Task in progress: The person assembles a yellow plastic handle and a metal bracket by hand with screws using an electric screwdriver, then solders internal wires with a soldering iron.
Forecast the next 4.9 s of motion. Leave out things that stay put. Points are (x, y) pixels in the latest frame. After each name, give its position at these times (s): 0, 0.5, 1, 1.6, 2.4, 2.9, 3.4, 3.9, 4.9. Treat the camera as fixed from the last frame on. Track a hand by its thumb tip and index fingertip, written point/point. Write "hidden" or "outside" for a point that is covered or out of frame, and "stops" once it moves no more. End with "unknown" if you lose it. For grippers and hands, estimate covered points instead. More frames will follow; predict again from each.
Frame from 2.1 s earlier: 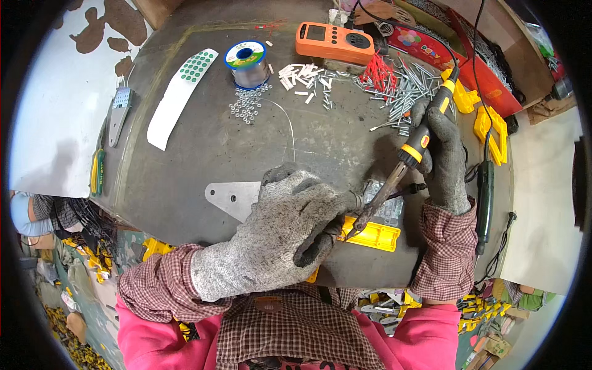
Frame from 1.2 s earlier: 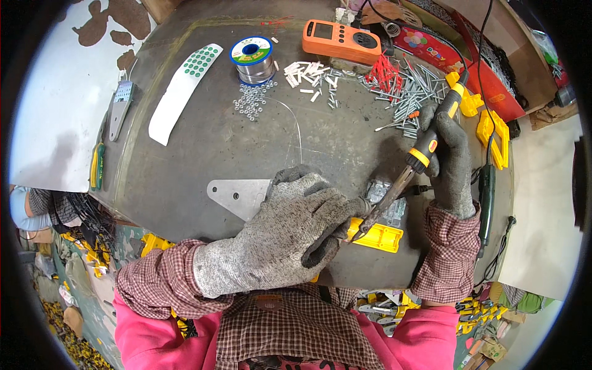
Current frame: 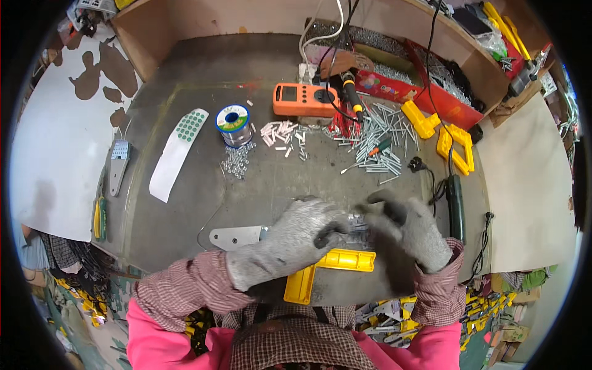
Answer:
yellow handle with metal plate and power cord: (303, 264) (311, 259) (314, 261) (308, 252) (290, 235) (300, 238) (298, 235) (266, 226) (272, 263)
small green and orange screwdriver: (377, 149) (377, 149) (377, 149) (377, 149) (381, 154) (422, 219) (362, 243) (377, 201) (391, 147)
left hand: (341, 240)/(344, 230) (312, 257)/(311, 243) (314, 257)/(324, 234) (305, 262)/(313, 246) (291, 271)/(294, 248) (294, 280)/(306, 257) (295, 279)/(309, 256) (360, 230)/(378, 174) (275, 276)/(265, 236)
right hand: (369, 219)/(370, 207) (351, 255)/(344, 236) (346, 252)/(340, 241) (334, 231)/(346, 228) (396, 149)/(388, 137) (391, 232)/(396, 207) (328, 253)/(338, 241) (314, 227)/(315, 203) (375, 228)/(377, 214)

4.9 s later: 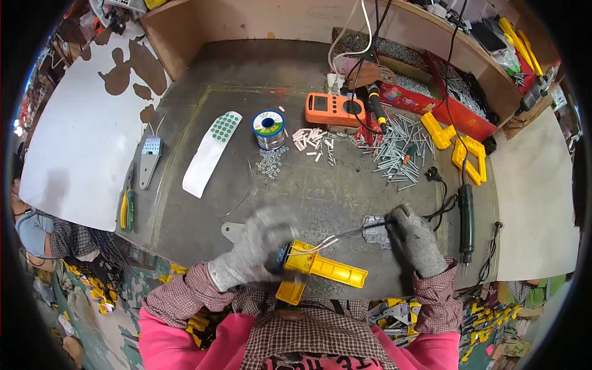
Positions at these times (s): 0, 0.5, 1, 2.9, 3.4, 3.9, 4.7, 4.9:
yellow handle with metal plate and power cord: (298, 257) (306, 225) (313, 223) (309, 226) (304, 223) (290, 226) (286, 231) (286, 231)
yellow plastic handle cover: (438, 131) (438, 131) (438, 131) (439, 137) (438, 216) (321, 235) (317, 233) (317, 233)
left hand: (300, 269)/(294, 232) (311, 260)/(311, 245) (310, 249)/(322, 229) (323, 282)/(316, 248) (320, 278)/(317, 249) (314, 281)/(316, 257) (337, 204)/(340, 184) (320, 151)/(321, 144)
right hand: (391, 230)/(393, 216) (395, 228)/(395, 209) (381, 239)/(378, 225) (453, 141)/(451, 135) (425, 204)/(421, 191) (340, 234)/(339, 206) (345, 204)/(348, 200) (337, 164)/(341, 151)

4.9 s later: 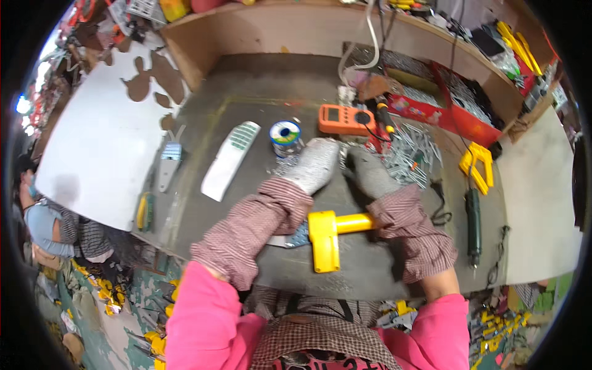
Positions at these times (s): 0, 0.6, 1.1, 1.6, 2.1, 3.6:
yellow handle with metal plate and power cord: (298, 235) (298, 235) (298, 235) (298, 235) (298, 235) (320, 225)
yellow plastic handle cover: (329, 233) (329, 233) (329, 233) (329, 233) (329, 233) (345, 227)
left hand: (332, 159)/(333, 152) (308, 267)/(325, 254) (308, 280)/(325, 268) (334, 154)/(335, 151) (359, 201)/(358, 195) (320, 218)/(328, 208)
right hand: (348, 171)/(352, 160) (344, 260)/(343, 252) (343, 277)/(344, 272) (346, 169)/(343, 162) (379, 216)/(379, 211) (370, 242)/(375, 233)

